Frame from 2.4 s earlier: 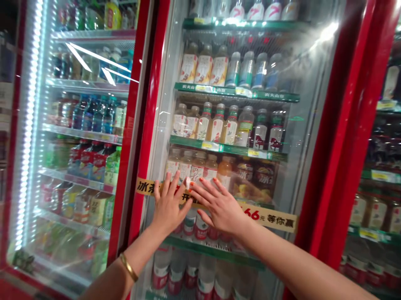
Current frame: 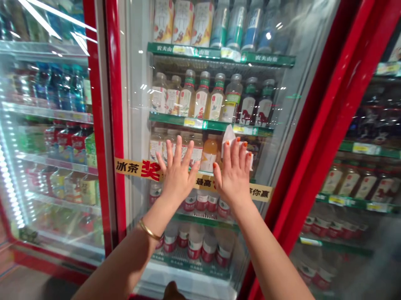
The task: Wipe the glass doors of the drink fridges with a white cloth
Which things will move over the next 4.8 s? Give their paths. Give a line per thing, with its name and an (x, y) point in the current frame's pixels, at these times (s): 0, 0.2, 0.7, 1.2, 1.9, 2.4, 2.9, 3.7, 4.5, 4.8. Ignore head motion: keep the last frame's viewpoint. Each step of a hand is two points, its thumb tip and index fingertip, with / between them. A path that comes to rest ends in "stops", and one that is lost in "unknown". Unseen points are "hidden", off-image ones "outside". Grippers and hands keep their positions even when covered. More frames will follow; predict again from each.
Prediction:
white cloth: (231, 140) (218, 209) (225, 210) (240, 209) (244, 196) (238, 214) (223, 217) (208, 206) (176, 179) (168, 200)
left hand: (195, 165)/(191, 144) (197, 190)/(197, 171) (210, 193)/(215, 176) (220, 194)/(227, 177) (222, 219)/(226, 200) (218, 218)/(227, 204) (206, 221)/(210, 205) (187, 215)/(188, 201) (166, 210)/(166, 194) (166, 213)/(163, 197)
right hand: (213, 170)/(225, 147) (203, 216)/(203, 195) (217, 214)/(219, 194) (224, 218)/(239, 204) (228, 213)/(243, 198) (224, 229)/(235, 214) (211, 233)/(218, 215) (197, 220)/(195, 203) (180, 204)/(172, 188) (177, 216)/(167, 202)

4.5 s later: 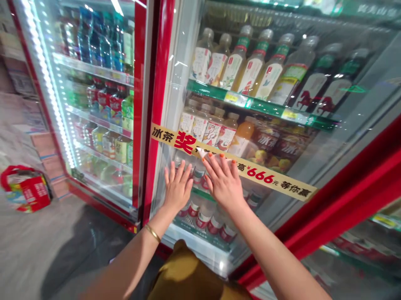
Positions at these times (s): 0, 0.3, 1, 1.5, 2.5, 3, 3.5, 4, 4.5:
white cloth: (204, 156) (194, 174) (184, 138) (159, 140) (241, 123) (303, 150) (299, 167) (249, 186) (270, 194)
left hand: (188, 183)/(190, 168) (187, 185)/(187, 170) (180, 180)/(178, 165) (173, 175)/(165, 160) (196, 156)/(193, 136) (215, 166)/(218, 146) (232, 167)/(240, 148) (223, 192)/(233, 178) (228, 199)/(240, 183)
right hand: (204, 181)/(201, 164) (200, 191)/(193, 176) (183, 169)/(177, 150) (164, 174)/(162, 152) (212, 151)/(224, 126) (264, 174)/(288, 158) (262, 186)/(288, 174) (236, 203)/(251, 191) (245, 205)/(262, 195)

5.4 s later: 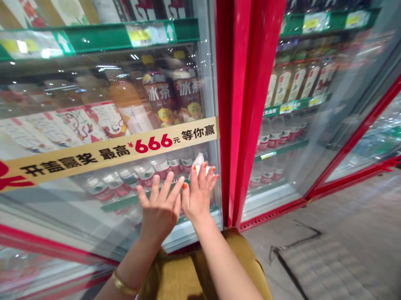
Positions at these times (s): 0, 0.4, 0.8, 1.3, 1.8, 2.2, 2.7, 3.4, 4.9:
white cloth: (200, 164) (206, 196) (188, 211) (169, 204) (153, 205) (146, 150) (101, 156) (80, 215) (18, 227)
left hand: (179, 199)/(182, 183) (179, 209)/(180, 197) (169, 209)/(167, 199) (155, 208)/(146, 197) (138, 207)/(121, 195) (117, 207)/(87, 196) (100, 222)/(65, 217) (102, 225)/(79, 215) (69, 238)/(24, 238)
right hand: (189, 190)/(194, 174) (191, 208)/(200, 195) (180, 218)/(176, 206) (166, 216)/(157, 205) (155, 218)/(142, 208) (143, 190)/(132, 170) (115, 199)/(91, 180) (113, 224)/(81, 220) (61, 226)/(27, 223)

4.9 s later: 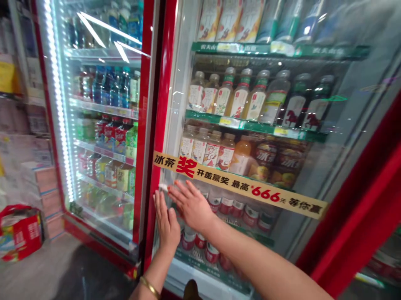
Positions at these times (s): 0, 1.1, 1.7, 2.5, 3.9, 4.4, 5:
white cloth: (165, 188) (261, 208) (313, 204) (287, 190) (240, 172) (298, 145) (302, 96)
left hand: (172, 212)/(163, 196) (236, 212)/(252, 200) (261, 199)/(282, 185) (262, 202)/(286, 187) (223, 180)/(219, 155) (245, 155)/(261, 130) (258, 133)/(289, 88)
right hand: (176, 202)/(168, 189) (251, 221)/(261, 206) (271, 212)/(305, 204) (267, 213)/(291, 201) (242, 193)/(249, 168) (264, 168)/(290, 145) (287, 116)/(320, 89)

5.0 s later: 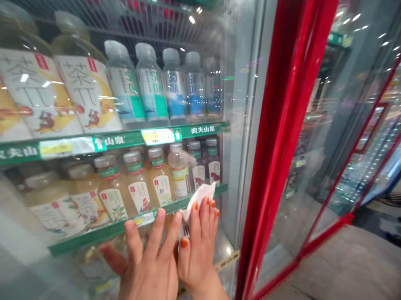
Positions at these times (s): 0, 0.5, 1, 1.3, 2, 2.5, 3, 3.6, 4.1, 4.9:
white cloth: (199, 198) (222, 184) (246, 163) (220, 125) (248, 100) (253, 88) (253, 96) (193, 77) (137, 82) (40, 172)
left hand: (175, 258)/(181, 233) (166, 190)/(157, 127) (169, 189)/(158, 141) (187, 177)/(184, 132) (155, 175)/(129, 127) (138, 182)/(99, 132) (94, 206)/(30, 165) (33, 215)/outside (33, 237)/outside (17, 288)/outside
right hand: (194, 233)/(208, 207) (194, 212)/(215, 184) (211, 184)/(234, 157) (205, 163)/(216, 124) (214, 142)/(237, 100) (218, 140)/(237, 97) (213, 150)/(235, 109) (163, 150)/(171, 94) (119, 167)/(98, 108) (38, 231)/outside

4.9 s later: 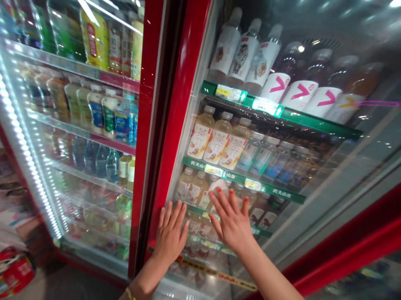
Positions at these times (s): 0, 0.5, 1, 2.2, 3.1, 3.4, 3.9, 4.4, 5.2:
white cloth: (219, 187) (210, 181) (224, 193) (320, 212) (313, 217) (321, 237) (334, 226) (355, 199) (331, 210)
left hand: (187, 217)/(188, 201) (186, 219)/(183, 203) (188, 223)/(190, 207) (227, 208)/(235, 189) (262, 218)/(284, 202) (255, 208)/(274, 192) (263, 206)/(282, 188) (250, 196)/(271, 179) (252, 207)/(269, 192)
right hand: (210, 208)/(207, 190) (203, 207)/(201, 187) (217, 214)/(218, 196) (279, 218)/(311, 212) (274, 220)/(311, 220) (282, 227)/(320, 233) (290, 222)/(329, 223) (297, 204)/(344, 201) (294, 215)/(324, 205)

